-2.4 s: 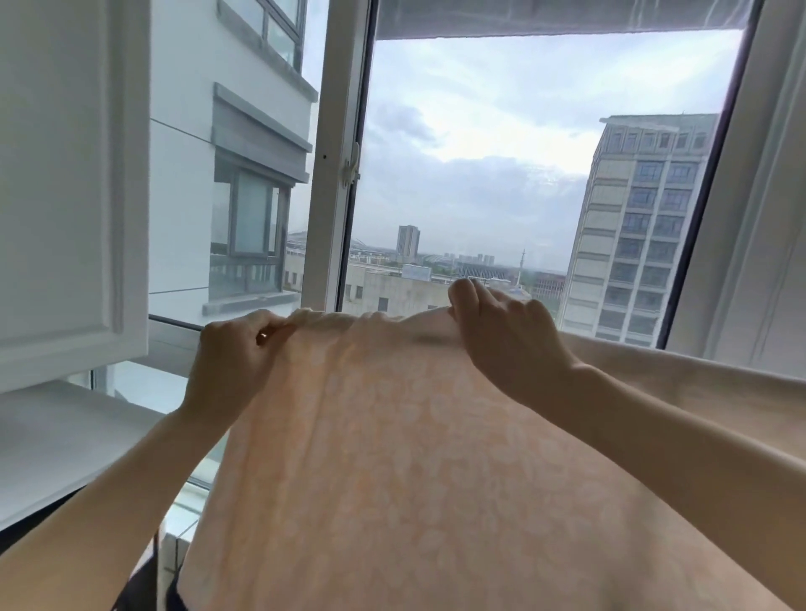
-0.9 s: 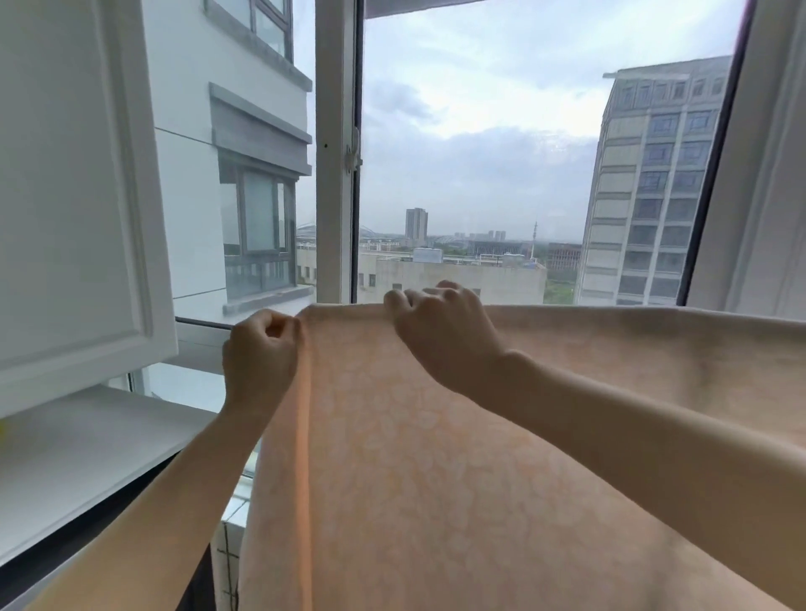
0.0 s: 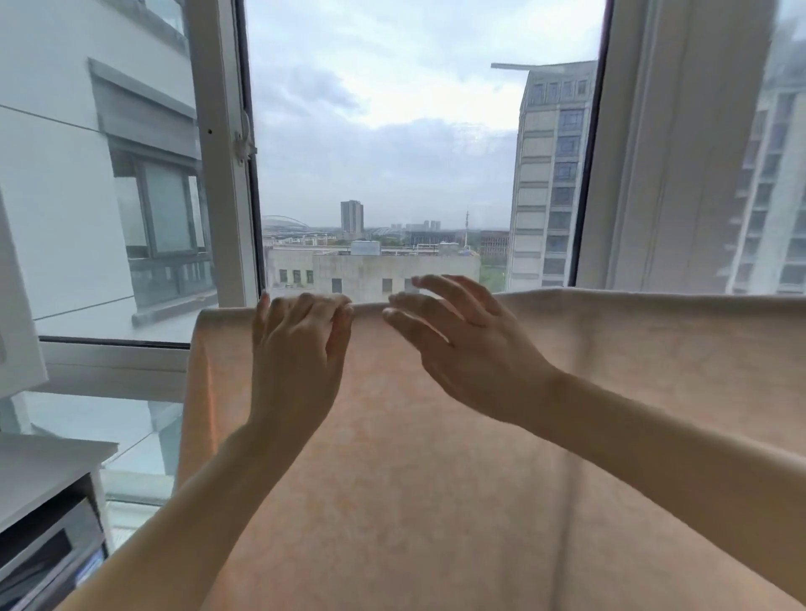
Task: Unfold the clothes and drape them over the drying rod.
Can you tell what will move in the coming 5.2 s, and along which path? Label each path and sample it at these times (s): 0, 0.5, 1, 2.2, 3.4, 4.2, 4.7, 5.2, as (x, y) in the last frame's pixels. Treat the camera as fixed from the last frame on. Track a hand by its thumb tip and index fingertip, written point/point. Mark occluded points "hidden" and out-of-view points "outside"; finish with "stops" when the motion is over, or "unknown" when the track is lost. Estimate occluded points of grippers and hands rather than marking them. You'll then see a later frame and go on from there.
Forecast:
peach patterned sheet: (504, 479) (688, 485) outside outside outside outside outside outside
left hand: (348, 308)/(344, 306) (519, 298)/(507, 293) (521, 268)/(502, 278) (784, 354)/(699, 337) outside/(801, 301) outside outside outside
right hand: (421, 321)/(399, 304) (604, 302)/(597, 293) outside outside outside outside outside outside

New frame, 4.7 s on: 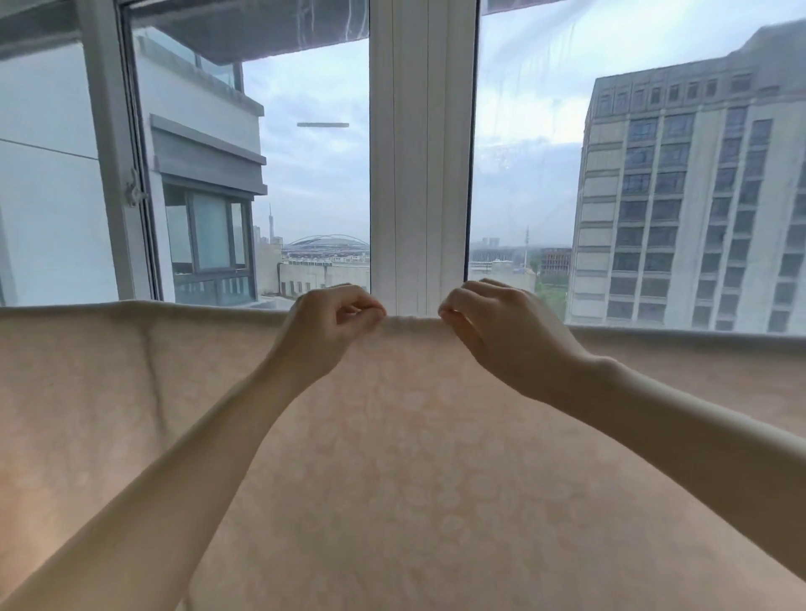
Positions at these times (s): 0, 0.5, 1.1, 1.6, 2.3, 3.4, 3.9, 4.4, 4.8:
peach patterned sheet: (416, 472) (466, 472) (495, 463) (536, 463) (706, 485) outside outside outside outside
left hand: (382, 312)/(386, 314) (499, 338)/(499, 315) (483, 267)/(482, 280) (583, 294)/(559, 301) (632, 317)/(607, 324) outside outside outside outside
right hand: (444, 308)/(446, 315) (495, 311)/(508, 320) (538, 284)/(551, 291) (677, 278)/(675, 286) outside outside outside outside outside

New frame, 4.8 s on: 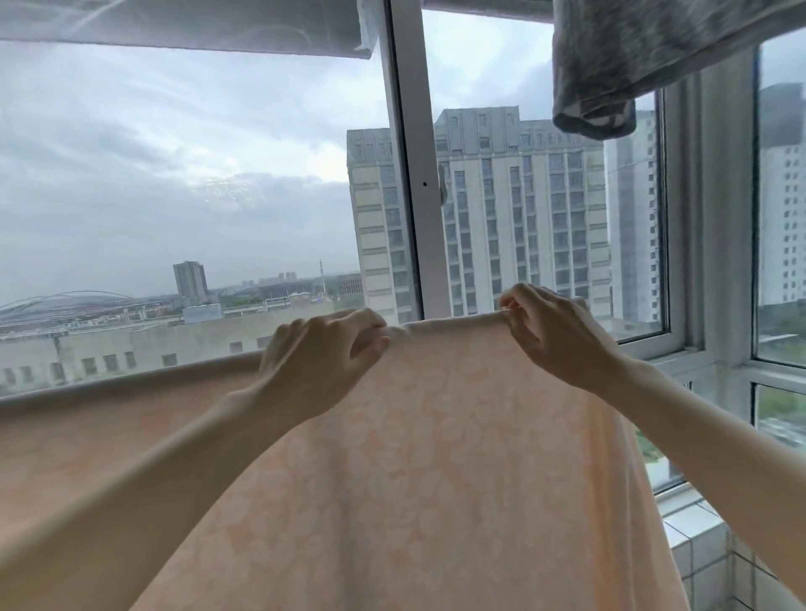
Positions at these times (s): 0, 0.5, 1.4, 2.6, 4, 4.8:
peach patterned sheet: (353, 485) (386, 469) (239, 511) outside outside outside
left hand: (394, 327)/(384, 323) (412, 307)/(408, 320) (258, 362)/(270, 331) outside outside outside
right hand: (508, 310)/(506, 310) (564, 293)/(557, 298) (325, 360)/(349, 337) outside outside unknown

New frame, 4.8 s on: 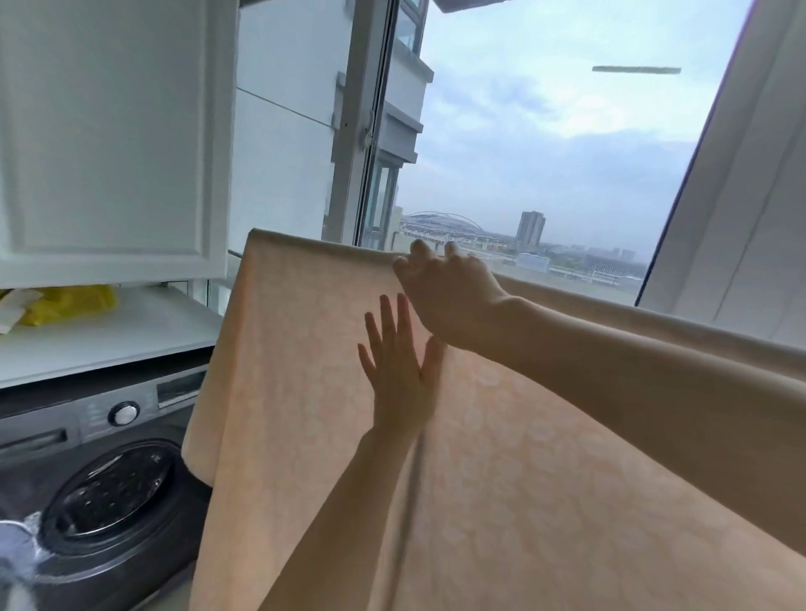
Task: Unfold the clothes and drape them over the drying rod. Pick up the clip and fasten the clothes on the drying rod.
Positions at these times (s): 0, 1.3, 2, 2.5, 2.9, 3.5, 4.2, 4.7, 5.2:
peach patterned sheet: (479, 466) (254, 371) (228, 317) (5, 444) stops
left hand: (433, 334)/(400, 297) (232, 289)/(196, 278) (221, 269)/(209, 288) (105, 338)/(110, 336) outside outside outside outside outside
right hand: (423, 279)/(403, 250) (272, 241)/(276, 235) (235, 245)/(237, 240) (159, 310)/(155, 293) outside outside outside outside outside

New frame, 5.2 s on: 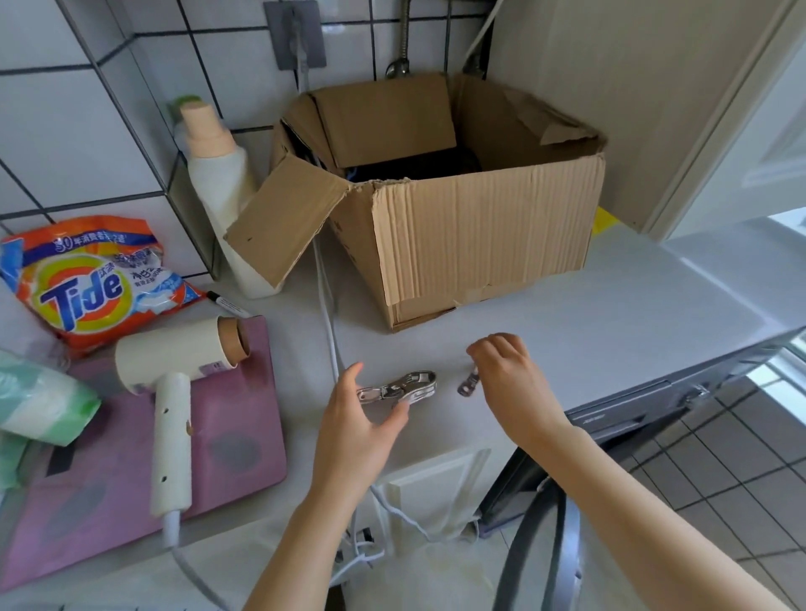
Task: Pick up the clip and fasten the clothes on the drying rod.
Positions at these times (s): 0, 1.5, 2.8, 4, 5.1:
large metal clip: (398, 389) outside hidden hidden hidden
large metal clip: (472, 379) outside hidden hidden hidden
left hand: (405, 399)/(361, 358) outside unknown
right hand: (494, 375)/(475, 358) outside unknown

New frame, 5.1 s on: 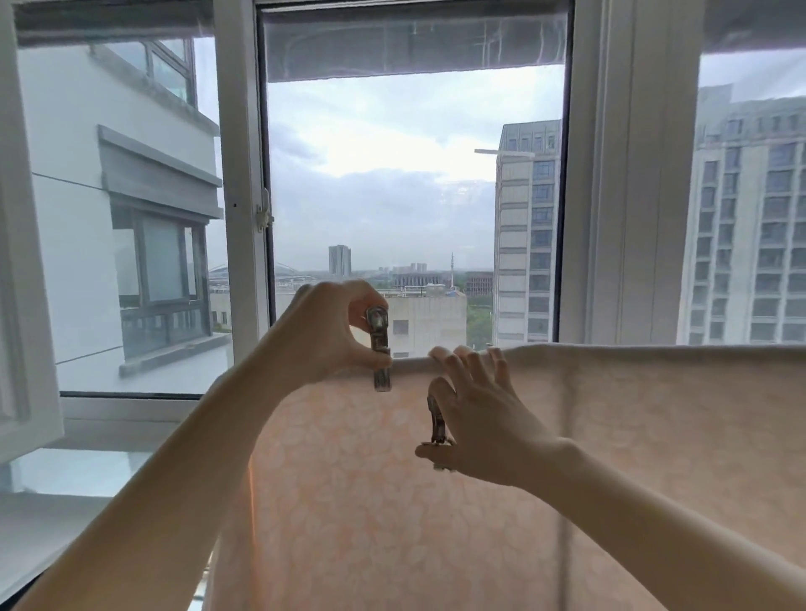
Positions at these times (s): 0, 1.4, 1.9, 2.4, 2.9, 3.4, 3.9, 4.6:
peach patterned sheet: (542, 523) (542, 523) (542, 523) (542, 523) (542, 523) (542, 523) (542, 523) outside
large metal clip: (379, 345) (406, 372) hidden hidden hidden hidden hidden hidden
large metal clip: (437, 428) outside outside outside outside outside outside outside
left hand: (397, 370)/(389, 312) (684, 357)/(684, 330) outside outside outside outside outside outside
right hand: (413, 447)/(436, 393) outside outside outside outside outside outside outside

